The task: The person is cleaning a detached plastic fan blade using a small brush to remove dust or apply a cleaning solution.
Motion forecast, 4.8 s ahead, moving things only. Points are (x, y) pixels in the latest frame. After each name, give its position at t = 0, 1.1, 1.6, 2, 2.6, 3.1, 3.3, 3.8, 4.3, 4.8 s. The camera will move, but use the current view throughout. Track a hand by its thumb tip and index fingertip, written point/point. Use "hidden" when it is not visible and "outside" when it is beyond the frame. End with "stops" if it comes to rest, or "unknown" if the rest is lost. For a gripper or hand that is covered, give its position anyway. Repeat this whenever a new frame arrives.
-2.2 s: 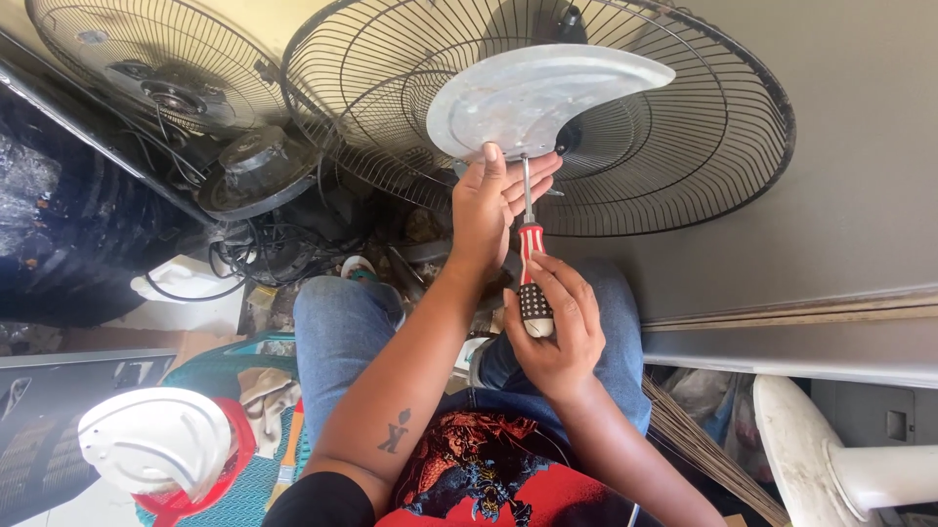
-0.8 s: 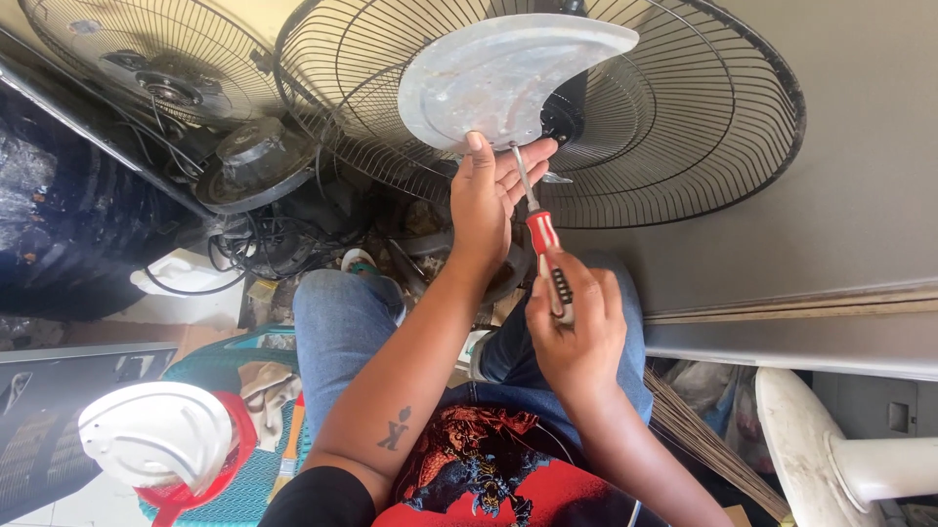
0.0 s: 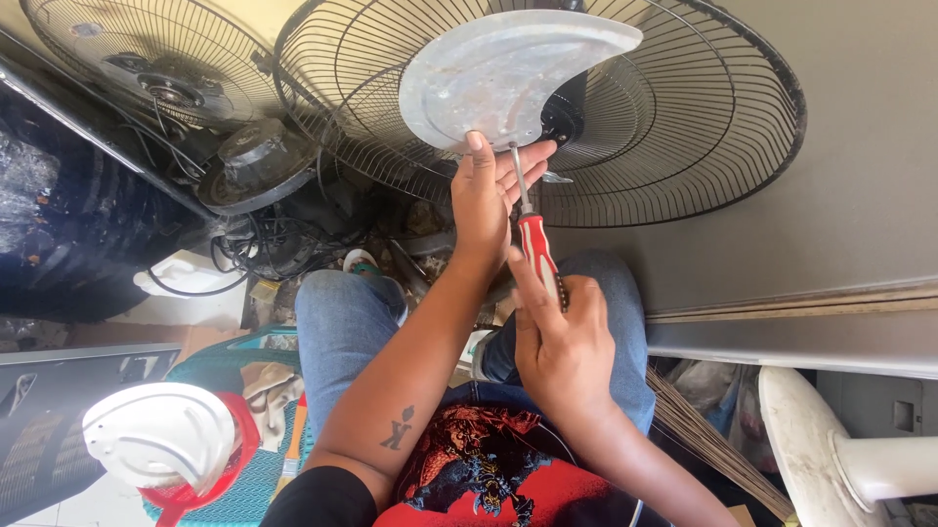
crescent-shaped silver-white fan blade: (494, 73) (517, 77) (532, 81) (527, 78) (538, 72) (531, 71) (509, 66) (509, 65) (518, 67) (490, 70)
screwdriver with stars-and-stripes handle: (535, 242) (538, 241) (546, 242) (546, 241) (550, 239) (552, 238) (561, 229) (561, 227) (567, 234) (567, 238)
left hand: (471, 134)/(515, 142) (480, 134)/(519, 137) (491, 136)/(520, 136) (490, 136)/(517, 135) (492, 136)/(515, 139) (489, 135)/(512, 136) (479, 134)/(504, 129) (477, 136)/(504, 130) (484, 141)/(509, 135) (476, 140)/(506, 131)
right hand: (525, 296)/(516, 258) (530, 276)/(544, 254) (536, 273)/(556, 263) (534, 267)/(552, 257) (530, 273)/(579, 278) (522, 315)/(591, 276) (578, 272)/(628, 247) (579, 288)/(608, 239) (578, 270)/(562, 286) (579, 269)/(569, 282)

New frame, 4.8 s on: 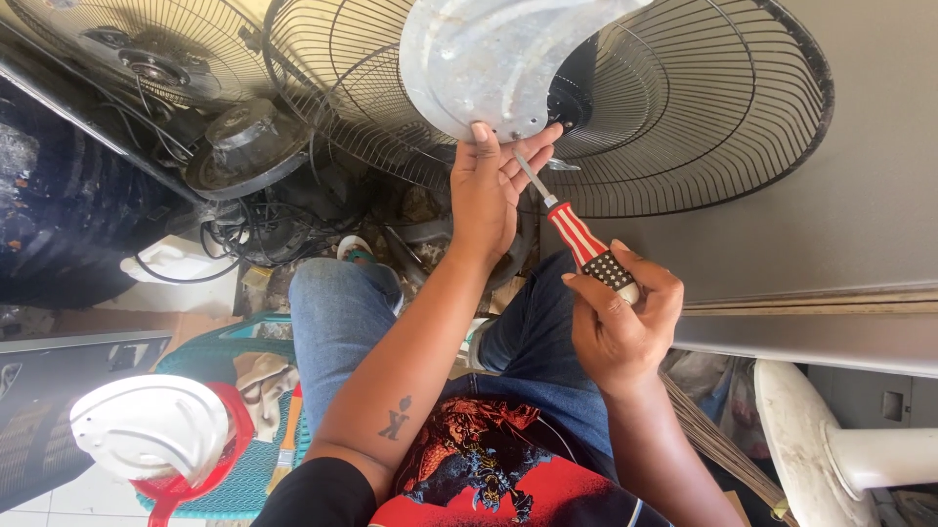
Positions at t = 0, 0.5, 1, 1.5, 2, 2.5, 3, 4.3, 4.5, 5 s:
crescent-shaped silver-white fan blade: (494, 51) (505, 54) (506, 60) (470, 95) (470, 158) (481, 184) (470, 196) (443, 216) (442, 215) (453, 258)
screwdriver with stars-and-stripes handle: (573, 231) (606, 228) (617, 229) (605, 250) (577, 306) (519, 299) (501, 304) (463, 308) (462, 307) (309, 398)
left hand: (479, 127)/(509, 117) (489, 129)/(508, 124) (519, 138)/(511, 115) (477, 181)/(471, 158) (466, 241)/(471, 232) (469, 263)/(477, 258) (462, 274)/(474, 272) (436, 282)/(447, 285) (443, 284)/(450, 285) (440, 296)/(437, 310)
right hand: (585, 263)/(574, 277) (610, 270)/(632, 270) (621, 267)/(645, 265) (620, 286)/(658, 277) (598, 262)/(606, 242) (485, 278)/(490, 270) (471, 286)/(478, 281) (441, 292)/(444, 284) (439, 293)/(441, 288) (303, 403)/(297, 404)

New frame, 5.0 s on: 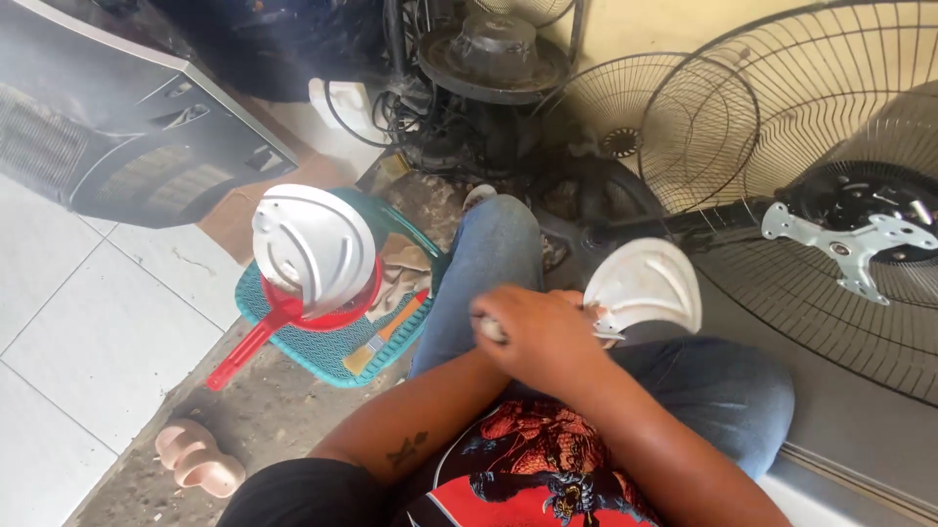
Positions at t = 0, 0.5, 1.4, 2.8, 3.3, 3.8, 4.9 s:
crescent-shaped silver-white fan blade: (645, 285) (633, 276) (605, 237) (593, 232) (596, 232) stops
screwdriver with stars-and-stripes handle: (498, 329) (532, 337) (850, 459) (807, 278) (757, 285) (727, 286) outside
left hand: (606, 309)/(591, 318) (597, 316)/(582, 326) (555, 286)/(533, 311) (548, 273)/(553, 279) (554, 272)/(557, 280) stops
right hand: (489, 329)/(484, 327) (555, 335)/(558, 309) (806, 436)/(833, 428) (705, 275)/(732, 272) (672, 288)/(674, 291) (642, 287)/(664, 286) (771, 322)/(804, 315)

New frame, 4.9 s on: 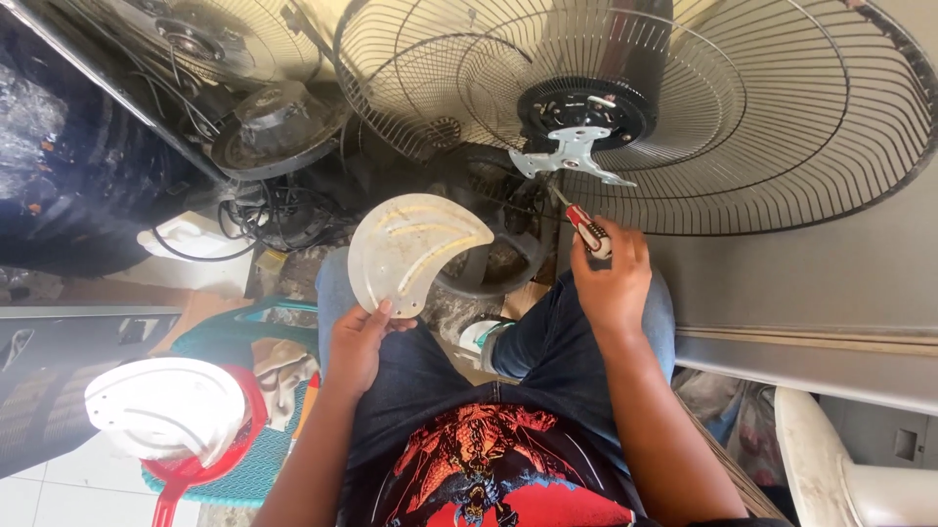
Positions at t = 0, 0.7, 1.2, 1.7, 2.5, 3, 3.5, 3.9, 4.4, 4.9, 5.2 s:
crescent-shaped silver-white fan blade: (407, 247) (406, 249) (398, 245) (404, 252) (407, 249) (469, 296) (551, 256) (600, 284) (527, 279) (502, 289) (511, 277)
screwdriver with stars-and-stripes handle: (580, 221) (525, 204) (532, 215) (541, 203) (539, 214) stops
left hand: (388, 304)/(400, 308) (385, 303)/(399, 308) (379, 301)/(392, 302) (384, 305)/(396, 305) (388, 303)/(398, 304) (430, 340)/(434, 344) (296, 394)/(301, 373) (297, 423)/(298, 400) (307, 444)/(287, 427) (327, 408)/(302, 408) (329, 420)/(316, 408)
right hand: (583, 237)/(600, 218) (567, 205)/(542, 222) (523, 199)/(527, 211) (531, 204)/(550, 213) (497, 254)/(526, 256) (520, 291)/(520, 276) (587, 303)/(598, 298) (537, 341)/(557, 302) (571, 310)/(577, 327) (535, 305)/(542, 322) (557, 296)/(559, 315)

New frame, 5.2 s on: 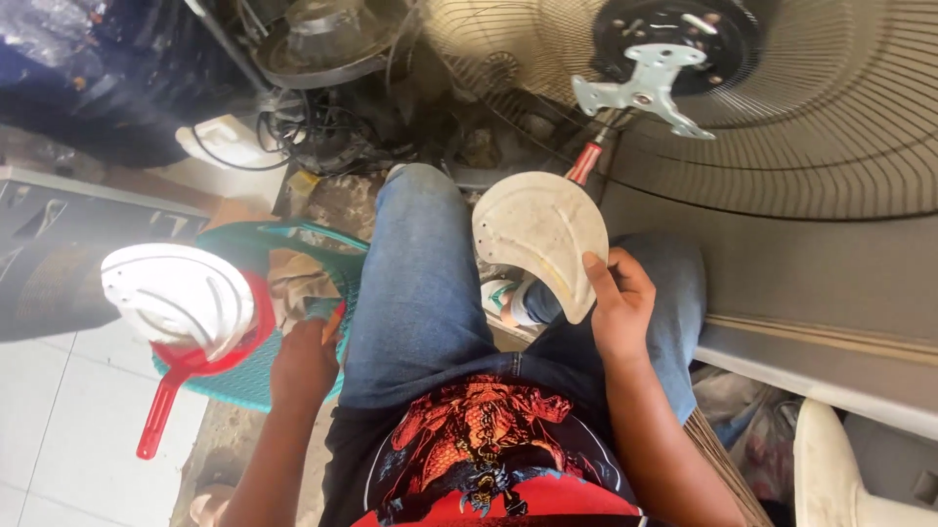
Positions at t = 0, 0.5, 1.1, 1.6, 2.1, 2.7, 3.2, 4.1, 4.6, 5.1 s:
crescent-shaped silver-white fan blade: (545, 228) (599, 235) (583, 260) (519, 265) (501, 276) (499, 247) (489, 232) (485, 188) (482, 184) (482, 178)
small paintbrush with orange-red handle: (333, 324) (290, 327) (419, 274) (459, 222) (505, 247) (672, 260) (568, 247) (581, 226) (580, 239) (544, 213)
left hand: (335, 343)/(324, 329) (313, 317)/(294, 323) (476, 303)/(453, 291) (508, 275)/(492, 266) (510, 288)/(512, 281) (494, 262)/(474, 263) (479, 232)/(466, 244) (455, 193)/(446, 190) (444, 184)/(445, 175) (457, 189)/(452, 182)
right hand: (591, 258)/(590, 278) (636, 283)/(632, 302) (634, 300)/(626, 314) (574, 291)/(570, 305) (526, 276)/(514, 257) (618, 255)/(601, 241) (560, 266)/(565, 237) (591, 261)/(593, 223) (605, 235)/(603, 225) (564, 226)/(557, 205)

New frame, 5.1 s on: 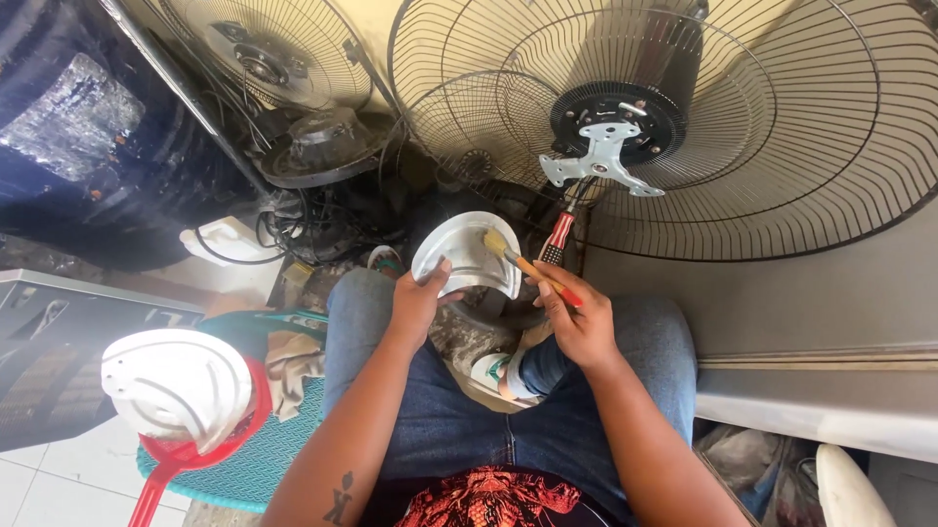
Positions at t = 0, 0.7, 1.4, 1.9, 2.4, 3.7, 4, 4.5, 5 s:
crescent-shaped silver-white fan blade: (469, 250) (482, 262) stops
small paintbrush with orange-red handle: (529, 268) (530, 286) (493, 298) (498, 292) (539, 266) (514, 281) (539, 275) stops
left hand: (447, 261)/(442, 256) (467, 285)/(460, 268) (466, 283)/(462, 265) (466, 285)/(466, 269) (465, 286)/(460, 270) (466, 282)/(457, 265) stops
right hand: (548, 283)/(540, 264) (531, 297)/(529, 276) (492, 322)/(491, 304) (498, 311)/(494, 290) (545, 283)/(542, 264) (524, 300)/(521, 280) (547, 287)/(545, 269) stops

